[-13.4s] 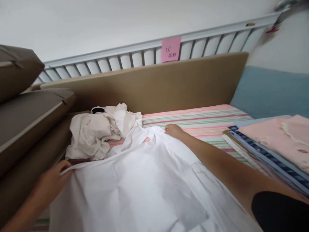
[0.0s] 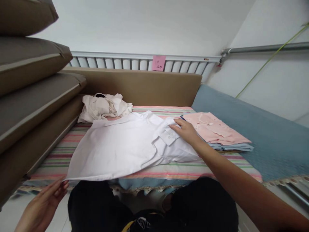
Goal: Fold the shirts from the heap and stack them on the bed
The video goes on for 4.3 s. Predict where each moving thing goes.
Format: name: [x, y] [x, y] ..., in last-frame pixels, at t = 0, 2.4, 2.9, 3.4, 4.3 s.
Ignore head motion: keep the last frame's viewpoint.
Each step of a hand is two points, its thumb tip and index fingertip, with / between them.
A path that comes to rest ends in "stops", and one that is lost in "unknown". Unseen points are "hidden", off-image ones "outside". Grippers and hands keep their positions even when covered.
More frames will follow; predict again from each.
white long-sleeved shirt: [130, 145] [128, 144] [122, 142] [122, 140] [140, 143]
left hand: [61, 182]/[64, 178] [75, 175]/[69, 179] [138, 169]/[141, 158] [124, 164]/[126, 154] [98, 162]/[94, 155]
right hand: [170, 125]/[170, 126] [190, 151]/[192, 154] [162, 159]/[160, 149] [173, 154]/[172, 146] [178, 156]/[176, 148]

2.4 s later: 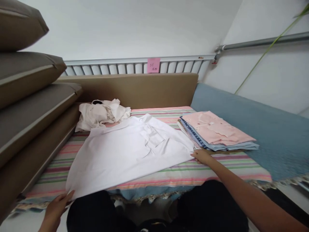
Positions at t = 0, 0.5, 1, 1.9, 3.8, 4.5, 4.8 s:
white long-sleeved shirt: [128, 151] [121, 150] [121, 147] [141, 149] [134, 148] [129, 150] [129, 149]
left hand: [74, 190]/[68, 195] [140, 178]/[142, 165] [125, 173]/[126, 162] [97, 173]/[94, 165] [81, 155]/[86, 152] [100, 162]/[105, 158] [102, 168]/[105, 157]
right hand: [193, 154]/[196, 157] [165, 165]/[162, 154] [175, 159]/[173, 150] [181, 160]/[178, 151] [181, 158]/[178, 149] stops

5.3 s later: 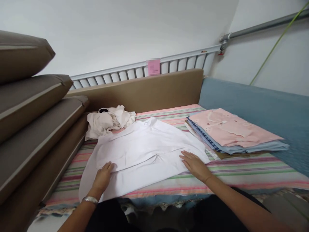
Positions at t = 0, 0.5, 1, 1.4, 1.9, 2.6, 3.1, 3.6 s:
white long-sleeved shirt: [140, 155] [134, 157] [132, 155] [134, 156] [133, 157] [140, 155] [143, 156] [135, 157]
left hand: [107, 172]/[113, 165] [97, 147]/[101, 140] [93, 174]/[100, 170] [84, 178]/[90, 173] [86, 190]/[94, 184] [87, 198]/[92, 193] [82, 201]/[90, 193] [109, 178]/[106, 168]
right hand: [183, 161]/[179, 157] [183, 163]/[177, 156] [185, 156]/[180, 149] [188, 155]/[186, 155] [191, 164]/[188, 165] [198, 159]/[192, 155] [195, 158]/[190, 153] [177, 163]/[174, 154]

